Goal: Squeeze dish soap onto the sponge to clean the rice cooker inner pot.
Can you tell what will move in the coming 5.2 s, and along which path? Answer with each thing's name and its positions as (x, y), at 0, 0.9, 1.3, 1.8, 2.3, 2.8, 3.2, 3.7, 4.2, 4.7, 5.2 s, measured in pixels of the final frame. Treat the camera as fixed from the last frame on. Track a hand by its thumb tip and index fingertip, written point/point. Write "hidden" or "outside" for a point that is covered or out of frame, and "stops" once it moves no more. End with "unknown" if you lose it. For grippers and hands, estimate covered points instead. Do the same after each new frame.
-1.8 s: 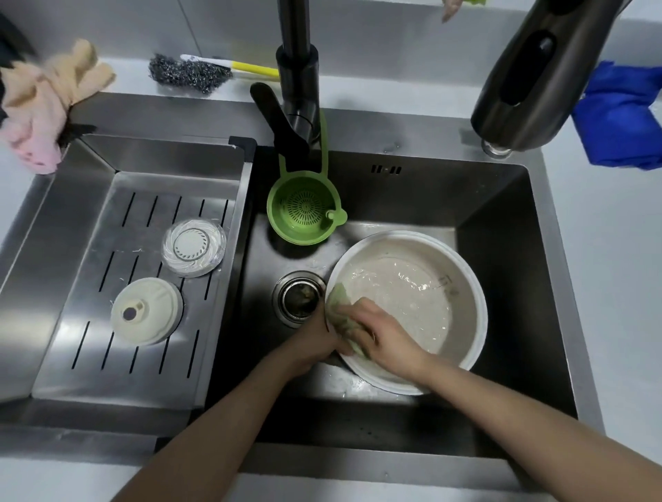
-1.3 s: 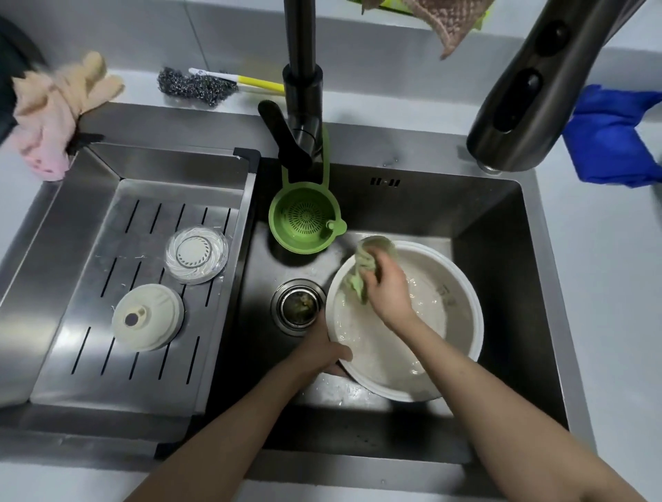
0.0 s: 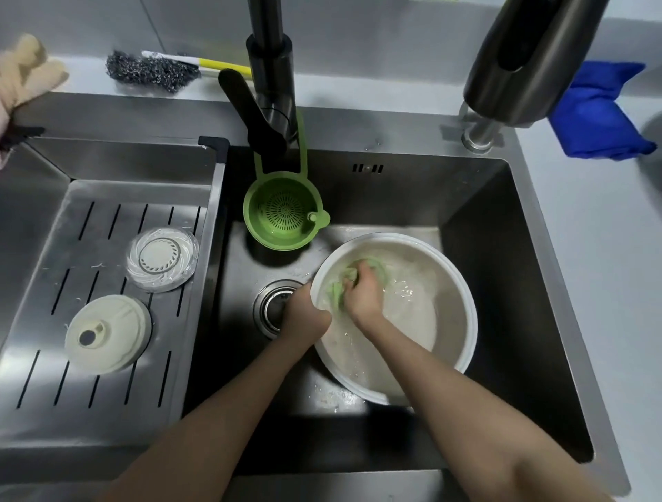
rice cooker inner pot: (393, 319) (391, 319) (392, 320) (391, 319) (391, 317) (392, 316) (392, 316) (392, 320) (395, 327) (394, 334) (392, 327)
green and beige sponge: (352, 282) (365, 282) (362, 305) (338, 294) (353, 275) (334, 293) (339, 281) (326, 274) (358, 263) (341, 307) (348, 288)
left hand: (332, 309)/(331, 291) (330, 341)/(319, 307) (328, 284)/(331, 262) (328, 268)/(332, 265) (339, 270)/(338, 256) (330, 291)/(334, 272) (331, 299)/(332, 277) (334, 351)/(331, 300) (333, 355)/(315, 299) (348, 268)/(343, 256) (333, 303)/(337, 276)
right hand: (353, 281)/(345, 276) (384, 299)/(378, 271) (360, 303)/(371, 291) (336, 277)/(336, 279) (352, 285)/(349, 277) (337, 296)/(325, 287) (345, 289)/(336, 285) (320, 291)/(303, 282) (366, 245)/(357, 231) (339, 334)/(339, 298) (344, 285)/(343, 274)

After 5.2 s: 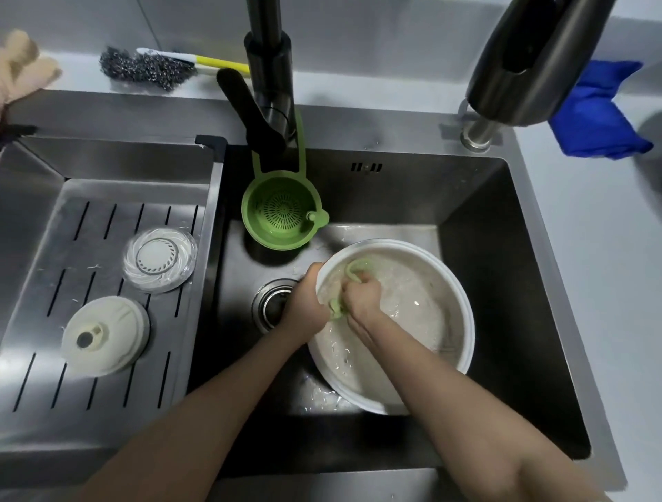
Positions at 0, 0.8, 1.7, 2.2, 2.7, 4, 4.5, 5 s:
green and beige sponge: (346, 287) (341, 293) (343, 309) (332, 297) (326, 303) (333, 310) (329, 345) (325, 325)
left hand: (332, 303)/(336, 275) (332, 317)/(329, 279) (325, 319)/(319, 272) (320, 343)/(331, 307) (321, 344)/(331, 309) (320, 294)/(323, 287) (313, 324)/(325, 296) (322, 317)/(330, 297)
right hand: (343, 284)/(342, 273) (336, 294)/(331, 282) (347, 321)/(358, 282) (335, 292)/(334, 287) (329, 297)/(325, 302) (337, 324)/(345, 306) (321, 335)/(317, 325) (329, 304)/(325, 303)

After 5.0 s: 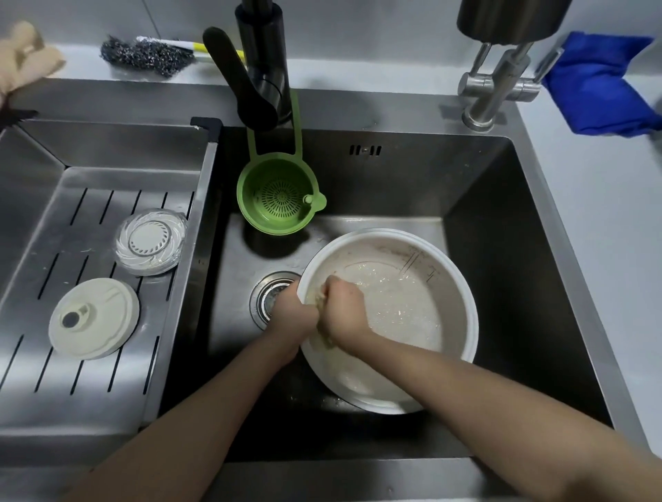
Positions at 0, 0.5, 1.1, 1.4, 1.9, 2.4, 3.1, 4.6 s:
green and beige sponge: (324, 316) (325, 311) (328, 338) (350, 313) (327, 287) (321, 289) (320, 289) (354, 261)
left hand: (319, 304)/(328, 283) (314, 306)/(327, 284) (320, 307)/(323, 290) (307, 294)/(312, 274) (313, 272)/(320, 267) (316, 326)/(320, 272) (308, 326)/(315, 281) (319, 329)/(325, 297)
right hand: (328, 294)/(324, 293) (320, 294)/(317, 289) (331, 348)/(320, 337) (365, 350)/(335, 327) (322, 291)/(335, 266) (323, 295)/(321, 279) (314, 284)/(316, 276) (353, 266)/(364, 253)

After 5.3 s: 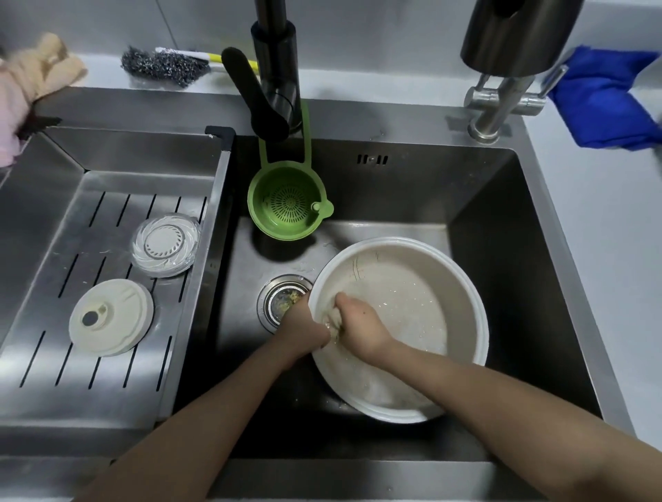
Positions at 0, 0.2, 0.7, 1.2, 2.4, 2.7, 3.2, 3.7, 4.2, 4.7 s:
green and beige sponge: (333, 318) (348, 274) (327, 304) (440, 355) (347, 299) (355, 283) (331, 315) (429, 265) (445, 315) (361, 281)
left hand: (329, 336)/(333, 302) (329, 339)/(329, 308) (325, 339)/(335, 306) (329, 302)/(331, 298) (330, 291)/(333, 292) (321, 268)/(347, 286) (323, 271)/(346, 292) (319, 311)/(334, 281) (328, 303)/(335, 281) (328, 300)/(333, 285)
right hand: (336, 321)/(336, 313) (351, 277)/(352, 269) (328, 313)/(323, 299) (441, 332)/(441, 326) (365, 287)/(366, 273) (363, 258)/(367, 261) (327, 305)/(321, 299) (416, 289)/(410, 282) (454, 354)/(444, 346) (384, 322)/(355, 304)

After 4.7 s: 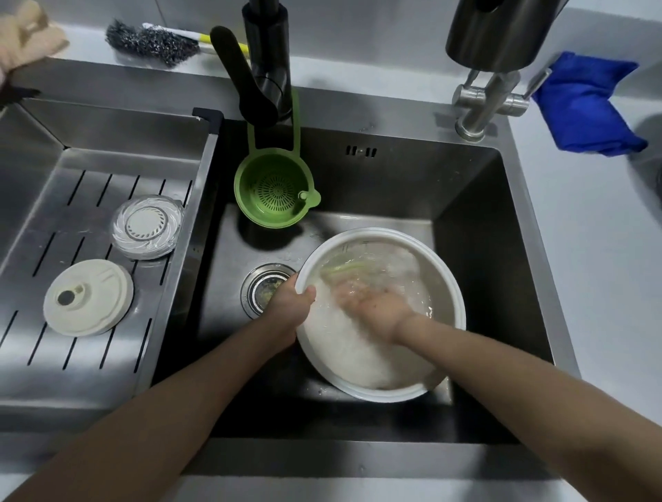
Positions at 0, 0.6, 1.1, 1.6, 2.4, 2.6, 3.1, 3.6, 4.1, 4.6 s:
rice cooker inner pot: (380, 315) (381, 314) (382, 314) (382, 314) (382, 314) (378, 314) (371, 329) (391, 311) (403, 303) (381, 273)
green and beige sponge: (345, 272) (368, 325) (383, 295) (405, 280) (382, 308) (420, 317) (446, 272) (478, 199) (478, 182) (440, 270)
left hand: (312, 289)/(318, 275) (330, 281)/(315, 250) (374, 279)/(366, 273) (441, 258)/(424, 233) (380, 254)/(382, 279) (306, 275)/(296, 266) (284, 293)/(295, 300) (289, 306)/(292, 315) unknown
right hand: (367, 314)/(339, 295) (395, 315)/(367, 304) (374, 325)/(376, 278) (376, 328)/(406, 323) (399, 319)/(393, 305) (457, 330)/(452, 312) (461, 298)/(458, 292) (464, 235)/(464, 229) (474, 218)/(483, 206) (458, 294)/(461, 287)

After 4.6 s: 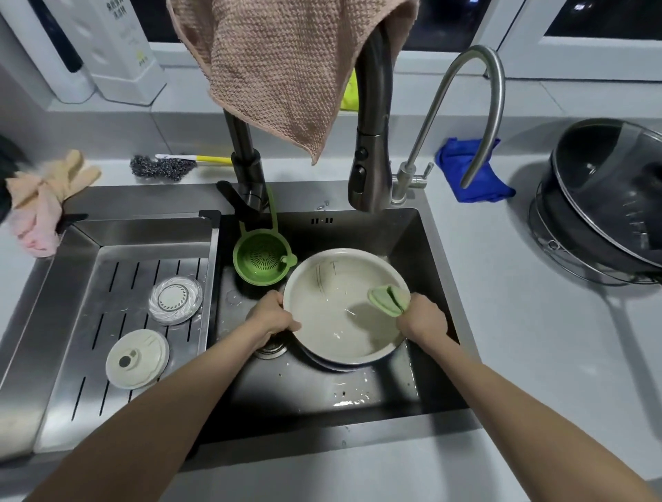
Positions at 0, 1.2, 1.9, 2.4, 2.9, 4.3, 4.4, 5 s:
rice cooker inner pot: (346, 308) (341, 319) (342, 320) (346, 321) (349, 325) (353, 327) (353, 326) (355, 331)
green and beige sponge: (388, 300) (373, 293) (368, 288) (344, 317) (377, 354) (310, 340) (312, 334) (289, 290)
left hand: (303, 328)/(289, 308) (252, 194)/(267, 210) (257, 200)/(274, 222) (295, 300)/(287, 289) (290, 321)/(295, 303) (303, 299)/(309, 305) (302, 294)/(311, 305) (310, 313)/(308, 306)
right hand: (402, 316)/(404, 310) (374, 306)/(390, 305) (357, 293)/(377, 301) (344, 316)/(348, 295) (375, 342)/(375, 332) (303, 331)/(304, 321) (305, 323)/(300, 326) (309, 295)/(303, 290)

